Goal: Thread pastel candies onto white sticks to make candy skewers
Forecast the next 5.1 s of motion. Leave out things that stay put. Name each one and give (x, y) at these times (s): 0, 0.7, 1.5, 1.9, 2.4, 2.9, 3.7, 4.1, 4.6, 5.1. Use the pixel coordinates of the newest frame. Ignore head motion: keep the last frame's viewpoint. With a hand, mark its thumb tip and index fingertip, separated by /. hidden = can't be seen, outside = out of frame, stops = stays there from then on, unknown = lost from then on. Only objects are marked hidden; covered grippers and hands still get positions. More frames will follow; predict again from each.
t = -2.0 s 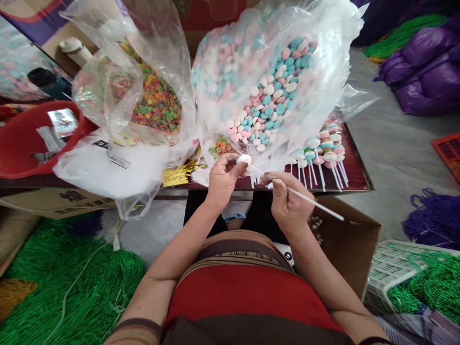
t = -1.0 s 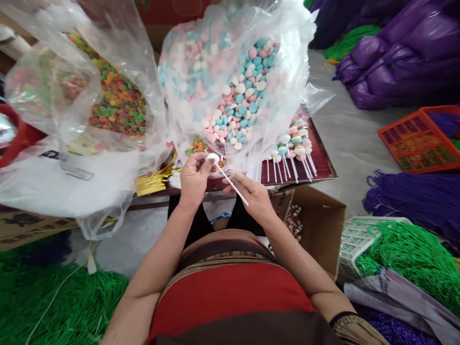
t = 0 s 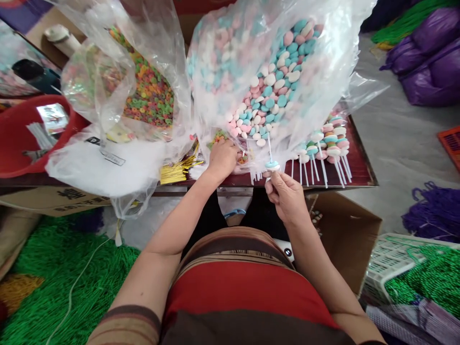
white candy skewer stick: (272, 167) (261, 169) (251, 172) (254, 174) (260, 171) (280, 144) (262, 123) (264, 125) (261, 130) (263, 154)
blue and white candy: (272, 166) (262, 169) (251, 172) (254, 174) (260, 171) (281, 143) (262, 122) (264, 125) (261, 130) (263, 152)
red gummy ring: hidden hidden (235, 145) (240, 154) (259, 146) (282, 136) (262, 114) (265, 117) (261, 122) (263, 145)
pink and white candy: hidden hidden hidden hidden hidden hidden (247, 129) (250, 133) (250, 141) (238, 145)
left hand: (238, 154)/(238, 160) (231, 154)/(232, 157) (239, 144)/(232, 145) (247, 152)/(239, 150) (259, 164)/(258, 163) (239, 129)/(242, 130) (250, 125)/(246, 127) (252, 136)/(249, 139) (256, 139)/(253, 139) (242, 138)/(240, 146)
right hand: (271, 169)/(262, 176) (259, 174)/(254, 179) (253, 180)/(244, 184) (254, 181)/(246, 185) (254, 172)/(251, 184) (271, 150)/(269, 153) (249, 128)/(250, 130) (255, 123)/(256, 136) (249, 135)/(254, 144) (258, 157)/(252, 165)

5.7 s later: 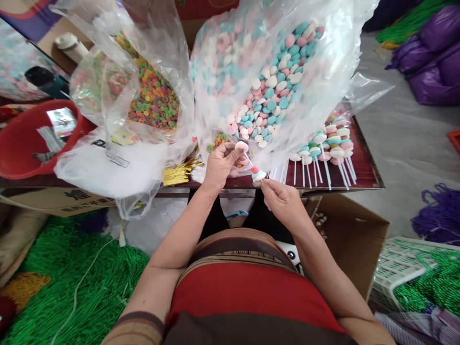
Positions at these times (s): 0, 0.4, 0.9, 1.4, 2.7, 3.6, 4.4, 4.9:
white candy skewer stick: (259, 176) (259, 178) (254, 175) (277, 168) (267, 169) (255, 178) stops
blue and white candy: (259, 175) (258, 176) (253, 172) (277, 163) (266, 165) (254, 175) stops
red gummy ring: (255, 170) (254, 171) (252, 166) (277, 156) (265, 159) (250, 170) stops
pink and white candy: (241, 147) (242, 152) (250, 159) (277, 147) (263, 149) (247, 164) stops
left hand: (247, 145)/(242, 149) (248, 152)/(243, 151) (250, 160)/(253, 156) (233, 151)/(237, 155) (229, 154)/(228, 159) (231, 150)/(235, 149) (233, 153)/(237, 153) (240, 150)/(237, 149)
right hand: (261, 184)/(253, 191) (259, 183)/(250, 189) (250, 176)/(244, 183) (273, 164)/(268, 172) (262, 167)/(257, 176) (252, 179)/(247, 186) stops

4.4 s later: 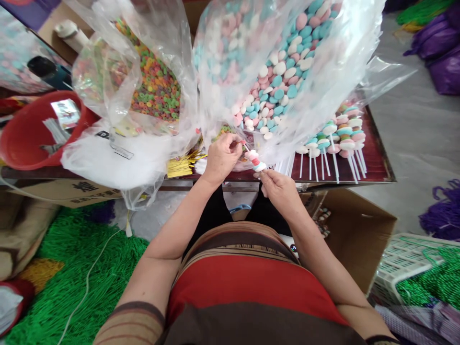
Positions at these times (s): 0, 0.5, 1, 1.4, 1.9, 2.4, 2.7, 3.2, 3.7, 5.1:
white candy skewer stick: (262, 170) (260, 169) (260, 169) (270, 161) (284, 157) (283, 160) (279, 162) (262, 168) (263, 170) (269, 173)
blue and white candy: (260, 167) (258, 167) (258, 167) (269, 157) (284, 153) (283, 157) (278, 159) (261, 164) (261, 166) (267, 169)
red gummy ring: (256, 161) (255, 162) (255, 161) (268, 152) (284, 147) (283, 151) (278, 153) (258, 159) (258, 160) (263, 163)
pink and white candy: (252, 155) (251, 155) (252, 155) (267, 145) (285, 138) (284, 142) (277, 143) (253, 152) (253, 153) (260, 156)
orange gummy ring: (241, 144) (243, 144) (246, 149) (264, 139) (285, 131) (284, 134) (276, 136) (248, 146) (249, 146) (255, 150)
white round candy: hidden hidden hidden hidden hidden hidden (252, 126) (245, 132) (244, 135) (252, 143)
left hand: (237, 146)/(242, 145) (244, 142)/(241, 141) (243, 145)/(245, 143) (245, 134)/(255, 131) (246, 127)/(249, 127) (248, 130)/(252, 132) (250, 132)/(254, 128) (248, 130)/(243, 129) (249, 133)/(242, 133) (255, 139)/(254, 139)
right hand: (259, 171)/(251, 178) (257, 170)/(251, 178) (257, 171)/(249, 178) (264, 159)/(260, 168) (277, 156)/(271, 162) (277, 159)/(269, 166) (273, 162)/(265, 169) (258, 168)/(251, 176) (260, 170)/(252, 178) (267, 175)/(257, 184)

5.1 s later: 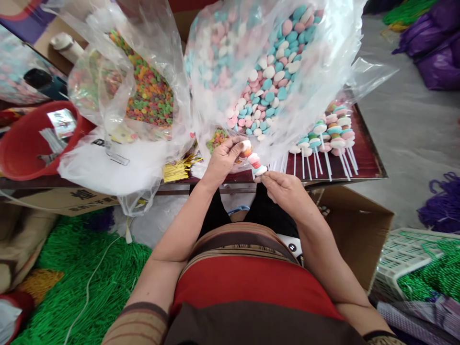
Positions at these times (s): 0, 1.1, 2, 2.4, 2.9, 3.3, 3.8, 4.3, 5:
white candy skewer stick: (262, 174) (324, 150) (336, 138) stops
blue and white candy: (260, 171) (323, 143) hidden hidden hidden hidden hidden hidden hidden
red gummy ring: (257, 165) (323, 136) hidden hidden hidden hidden hidden hidden hidden
pink and white candy: (253, 158) (323, 127) hidden hidden hidden hidden hidden hidden hidden
orange gummy ring: (248, 152) (320, 119) hidden hidden hidden hidden hidden hidden hidden
white round candy: (245, 146) (319, 110) hidden hidden hidden hidden hidden hidden hidden
white candy skewer stick: hidden hidden hidden hidden (283, 193) (284, 137) (266, 133) (249, 129) (259, 173)
pink round candy: (243, 156) (243, 156) hidden hidden (241, 143) (227, 140) (228, 143) (231, 144) (236, 145)
left hand: (247, 141)/(248, 142) (241, 137)/(243, 128) (243, 155)/(243, 157) (240, 152)/(241, 154) (244, 141)/(241, 139) (229, 141)/(229, 136) (234, 137)/(230, 140) (240, 132)/(237, 136) (239, 136)/(234, 137)
right hand: (260, 176)/(252, 185) (303, 156)/(292, 166) (272, 163)/(275, 161) (278, 156)/(275, 158) (276, 194)/(279, 195) (279, 149)/(272, 146) (260, 132)/(258, 130) (243, 138)/(244, 140) (252, 170)/(242, 163)

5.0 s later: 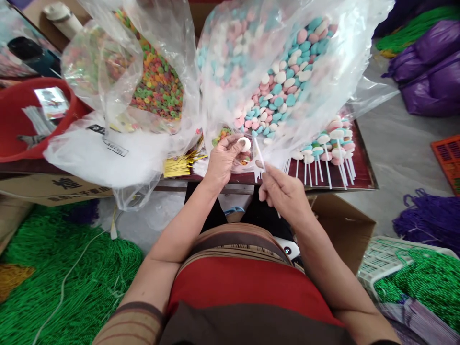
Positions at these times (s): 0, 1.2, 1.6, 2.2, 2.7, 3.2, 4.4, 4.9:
white candy skewer stick: (267, 175) (270, 180) (263, 171) (277, 157) (273, 158) (266, 162) (259, 160) (255, 165)
pink round candy: (244, 145) (253, 152) (248, 146) (275, 151) (271, 154) (264, 157) (257, 154) (251, 161)
white round candy: (246, 144) (254, 162) (255, 166) (277, 154) (273, 157) (265, 161) (258, 157) (253, 163)
green gummy ring: hidden hidden hidden hidden hidden hidden (256, 150) (250, 157)
left hand: (248, 136)/(243, 137) (255, 151)/(252, 147) (249, 145)/(247, 143) (239, 143)/(242, 138) (242, 148)/(243, 152) (231, 149)/(235, 150) (243, 145)/(242, 144) (240, 137)/(239, 141)
right hand: (261, 171)/(250, 164) (253, 163)/(253, 170) (253, 160)/(253, 170) (271, 155)/(265, 165) (269, 160)/(265, 168) (262, 167)/(257, 171) (255, 159)/(250, 167) (252, 166)/(247, 174)

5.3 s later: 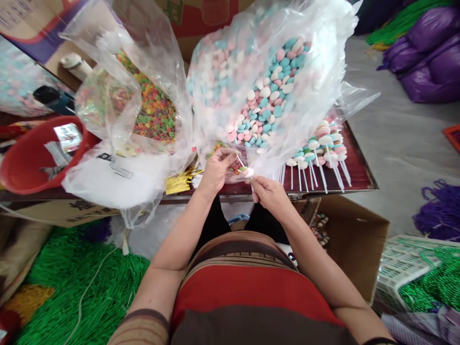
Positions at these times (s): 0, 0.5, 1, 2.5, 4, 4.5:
white candy skewer stick: (251, 176) (262, 168) (277, 163) (265, 151) (262, 189) (261, 185)
pink round candy: (247, 172) (261, 164) (276, 158) (264, 147) (257, 183) (257, 178)
white round candy: (249, 173) (262, 167) (277, 161) (265, 151) (260, 185) (259, 181)
green gummy ring: (244, 169) (259, 160) (276, 154) (263, 143) (253, 179) (253, 174)
blue and pink candy: hidden hidden hidden (254, 162) (243, 164) (251, 167)
left hand: (241, 151)/(233, 154) (250, 145)/(252, 144) (245, 134)/(246, 136) (264, 163)/(254, 160) (249, 162)/(248, 162) (253, 167)/(255, 164)
right hand: (248, 179)/(245, 188) (257, 168)/(255, 178) (274, 162)/(267, 172) (253, 158)/(255, 165) (262, 193)/(254, 199) (259, 188)/(254, 194)

